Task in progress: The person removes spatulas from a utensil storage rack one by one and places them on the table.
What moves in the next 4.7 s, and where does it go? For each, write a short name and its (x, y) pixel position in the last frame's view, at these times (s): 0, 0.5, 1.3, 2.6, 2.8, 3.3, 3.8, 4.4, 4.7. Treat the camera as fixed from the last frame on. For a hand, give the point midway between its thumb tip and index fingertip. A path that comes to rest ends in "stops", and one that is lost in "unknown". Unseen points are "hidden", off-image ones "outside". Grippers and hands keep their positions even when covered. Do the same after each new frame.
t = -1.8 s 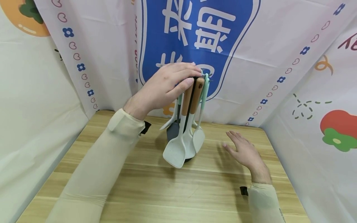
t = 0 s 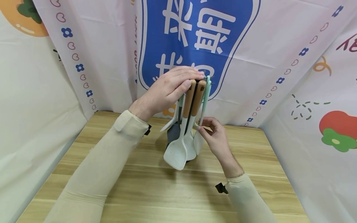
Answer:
white spatula with mint handle: (201, 121) (207, 118) (223, 118) (246, 127) (249, 128) (256, 131) (259, 136) (260, 141) (261, 144)
right hand: (194, 123) (200, 123) (215, 122) (239, 131) (242, 132) (249, 135) (253, 139) (256, 144) (257, 146)

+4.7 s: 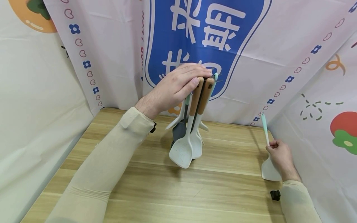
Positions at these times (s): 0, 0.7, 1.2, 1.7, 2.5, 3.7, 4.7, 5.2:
white spatula with mint handle: (268, 144) (268, 149) (266, 151) (266, 149) (270, 157) stops
right hand: (263, 146) (263, 151) (263, 153) (262, 149) (245, 134) (222, 126) (208, 124) (201, 120)

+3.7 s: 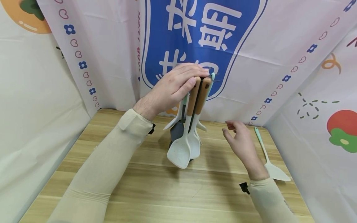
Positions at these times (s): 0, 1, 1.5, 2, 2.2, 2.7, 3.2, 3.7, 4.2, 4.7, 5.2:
white spatula with mint handle: (199, 123) (199, 123) (199, 123) (202, 116) (202, 115) (203, 115) (206, 115) (210, 116) (215, 116) stops
right hand: (220, 126) (205, 124) (198, 120) (195, 118) (195, 118) (196, 118) (199, 119) (203, 121) (209, 121) stops

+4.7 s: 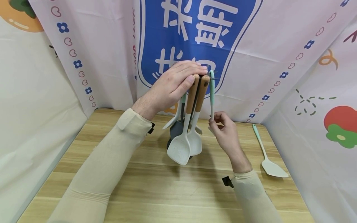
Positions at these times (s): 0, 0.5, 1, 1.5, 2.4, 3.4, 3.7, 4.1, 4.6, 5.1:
white spatula with mint handle: (213, 114) (211, 114) (213, 114) (213, 114) (222, 113) (232, 121) (236, 124) (240, 128) (244, 133) (246, 138)
right hand: (206, 119) (205, 118) (206, 118) (207, 117) (214, 117) (226, 124) (230, 127) (234, 130) (237, 135) (240, 140)

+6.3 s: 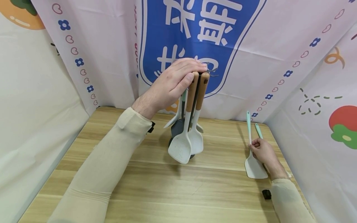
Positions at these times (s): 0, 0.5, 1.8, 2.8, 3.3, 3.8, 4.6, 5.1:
white spatula with mint handle: (250, 143) (250, 144) (248, 144) (253, 151) stops
right hand: (245, 145) (244, 146) (243, 142) (227, 128) (218, 127) (210, 126) (195, 121) (190, 120)

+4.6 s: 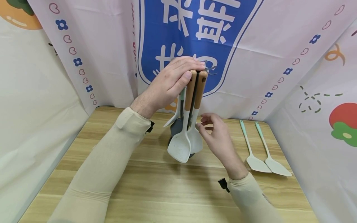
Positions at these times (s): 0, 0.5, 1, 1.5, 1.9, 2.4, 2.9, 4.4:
white spatula with wooden handle: (195, 116) (195, 116) (196, 116) (200, 117) (202, 119) (208, 118) (214, 118) (230, 127)
right hand: (194, 120) (188, 119) (190, 120) (193, 122) (195, 124) (200, 123) (207, 123) (223, 129)

